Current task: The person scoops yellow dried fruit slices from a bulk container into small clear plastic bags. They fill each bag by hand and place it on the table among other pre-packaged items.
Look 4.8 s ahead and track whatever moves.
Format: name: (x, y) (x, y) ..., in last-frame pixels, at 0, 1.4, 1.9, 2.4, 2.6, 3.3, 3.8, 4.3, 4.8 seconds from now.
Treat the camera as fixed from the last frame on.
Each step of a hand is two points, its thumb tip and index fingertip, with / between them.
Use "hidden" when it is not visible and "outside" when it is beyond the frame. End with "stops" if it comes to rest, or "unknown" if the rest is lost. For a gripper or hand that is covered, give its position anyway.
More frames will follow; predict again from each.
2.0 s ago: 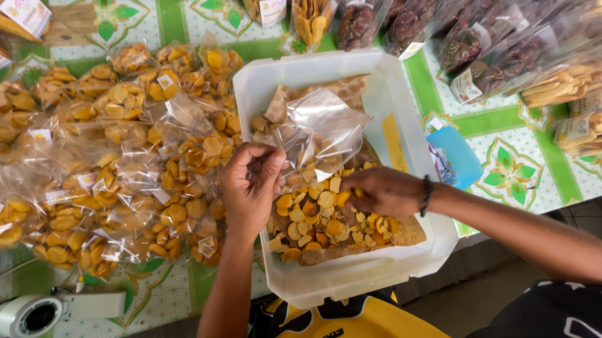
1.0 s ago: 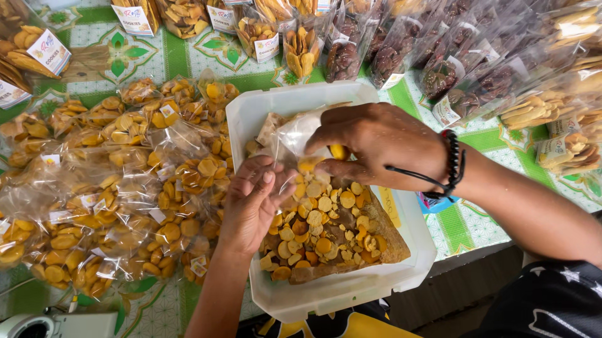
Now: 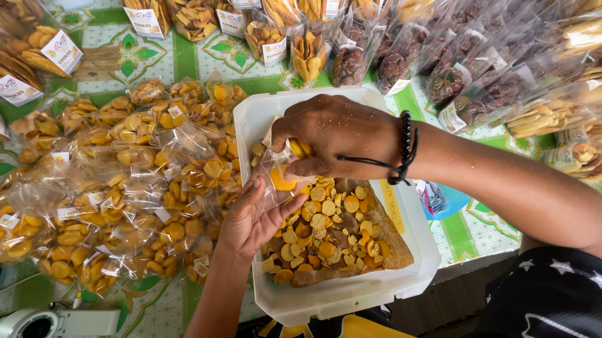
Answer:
clear plastic bag of yellow slices: (280, 175) (283, 178) (272, 181) (282, 176) (281, 171) (270, 177) (255, 183) (274, 187) (276, 188)
handful of yellow slices: (290, 164) (291, 166) (271, 189) (272, 184) (272, 183) (269, 191) hidden hidden hidden
handful of yellow slices: hidden hidden hidden (343, 180) (365, 117) hidden hidden hidden hidden
left hand: (256, 181)/(276, 154) (263, 186)/(273, 158) (251, 168)/(265, 141) (252, 170)/(262, 148) (252, 170)/(261, 147) (248, 173)/(265, 145) (232, 191)/(243, 161) (230, 189)/(249, 167) (230, 188)/(259, 169)
right hand: (289, 175)/(282, 149) (305, 187)/(269, 145) (302, 180)/(273, 144) (349, 176)/(331, 167) (377, 132)/(361, 103) (277, 185)/(267, 172) (316, 168)/(315, 149) (376, 267)/(358, 262) (351, 240)/(345, 223)

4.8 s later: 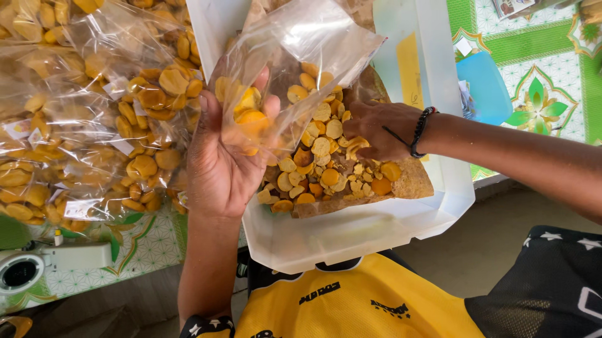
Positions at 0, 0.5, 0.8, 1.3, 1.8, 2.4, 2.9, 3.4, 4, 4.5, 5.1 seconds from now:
clear plastic bag of yellow slices: (263, 99) (263, 101) (264, 106) (269, 116) (283, 115) (274, 109) (268, 112) (280, 112) stops
handful of yellow slices: hidden (356, 130) hidden hidden hidden (362, 155) (368, 154) (346, 155) (330, 184) (320, 202) (322, 201)
left hand: (197, 100)/(237, 70) (199, 101)/(238, 75) (198, 105)/(238, 77) (199, 105)/(246, 84) (217, 102)/(248, 75) (212, 102)/(241, 70) (205, 107)/(238, 91) (215, 106)/(242, 78) (220, 99)/(243, 67) (222, 104)/(245, 73) (220, 103)/(242, 68)
right hand: (356, 155)/(349, 136) (330, 151)/(357, 150) (358, 151)/(350, 141) (382, 188)/(370, 174) (378, 188)/(371, 170) (353, 146)/(324, 152) (352, 146)/(328, 157) (319, 130)/(312, 148) (284, 203)/(266, 185) (327, 214)/(302, 195) (330, 201)/(317, 196)

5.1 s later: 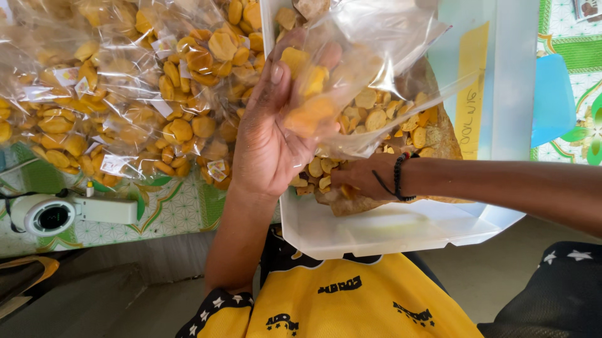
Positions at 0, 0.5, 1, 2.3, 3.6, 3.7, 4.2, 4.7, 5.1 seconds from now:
clear plastic bag of yellow slices: (329, 89) (327, 86) (308, 85) (322, 59) (366, 3) outside outside outside outside
handful of yellow slices: (346, 191) hidden hidden (478, 28) (384, 4) (383, 3) hidden hidden hidden
left hand: (271, 73)/(297, 39) (272, 74)/(298, 38) (254, 73)/(289, 54) (279, 45)/(302, 26) outside outside outside outside outside
right hand: (354, 192)/(341, 186) (401, 124)/(400, 121) (346, 102)/(345, 100) (457, 41)/outside outside outside outside unknown

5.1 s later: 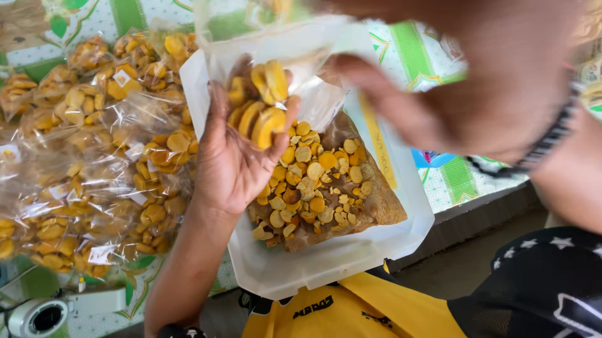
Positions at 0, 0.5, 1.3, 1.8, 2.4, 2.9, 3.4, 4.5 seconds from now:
clear plastic bag of yellow slices: (256, 94) (256, 106) (296, 106) (292, 111) (276, 108) (206, 95) (100, 13) (98, 22)
small white paper label: hidden hidden (384, 63) (309, 120) (265, 103) hidden hidden hidden
left hand: (210, 94)/(248, 69) (220, 100)/(264, 88) (271, 111)/(277, 85) (301, 124)/(285, 78) (225, 101)/(262, 65) (186, 59)/(189, 58) (98, 15)/outside outside
right hand: (343, 64)/(345, 41) (414, 137)/(416, 130) (403, 59)/(411, 57) (325, 113)/(329, 102) (281, 87)/(283, 70) (280, 65)/(275, 42) (303, 71)/(302, 67) (320, 93)/(320, 76)

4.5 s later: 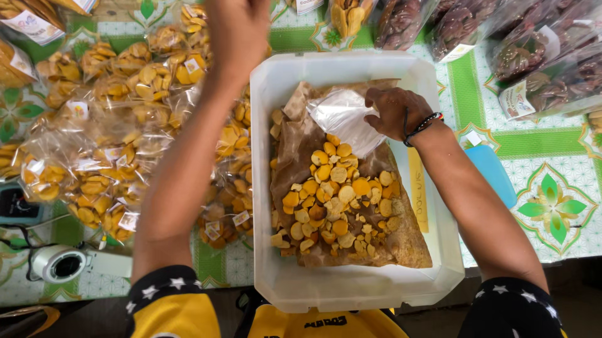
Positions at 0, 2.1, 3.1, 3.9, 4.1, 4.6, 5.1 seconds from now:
handful of yellow slices: hidden hidden (327, 177) (329, 168) (330, 164) (331, 158) hidden
right hand: (368, 119)/(372, 103) (340, 200)/(335, 183) (326, 190)/(320, 171) (338, 170)/(331, 165) (349, 171)/(346, 162) (319, 148)/(314, 155) (288, 148)/(284, 138)

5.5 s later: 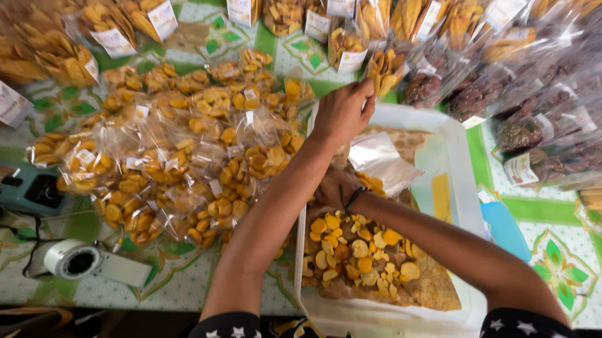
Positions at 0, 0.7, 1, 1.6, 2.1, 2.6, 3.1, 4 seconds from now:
empty clear plastic bag: (382, 162) (382, 162) (382, 162) (382, 162) (382, 162) (382, 162) (389, 164) (464, 122)
handful of yellow slices: hidden hidden (358, 197) (382, 190) (405, 184) (422, 161) (420, 167) (429, 161)
left hand: (373, 98)/(364, 95) (372, 104)/(366, 100) (369, 105)/(362, 101) (368, 105)/(361, 102) (364, 113)/(362, 109) (345, 143)/(348, 143) (350, 146)/(347, 140) (392, 100)/(398, 96)
right hand: (313, 195)/(312, 183) (368, 208)/(361, 202) (348, 208)/(343, 200) (349, 240)/(347, 225) (404, 172)/(392, 163) (433, 147)/(416, 138) (425, 156)/(417, 144) (430, 160)/(425, 140)

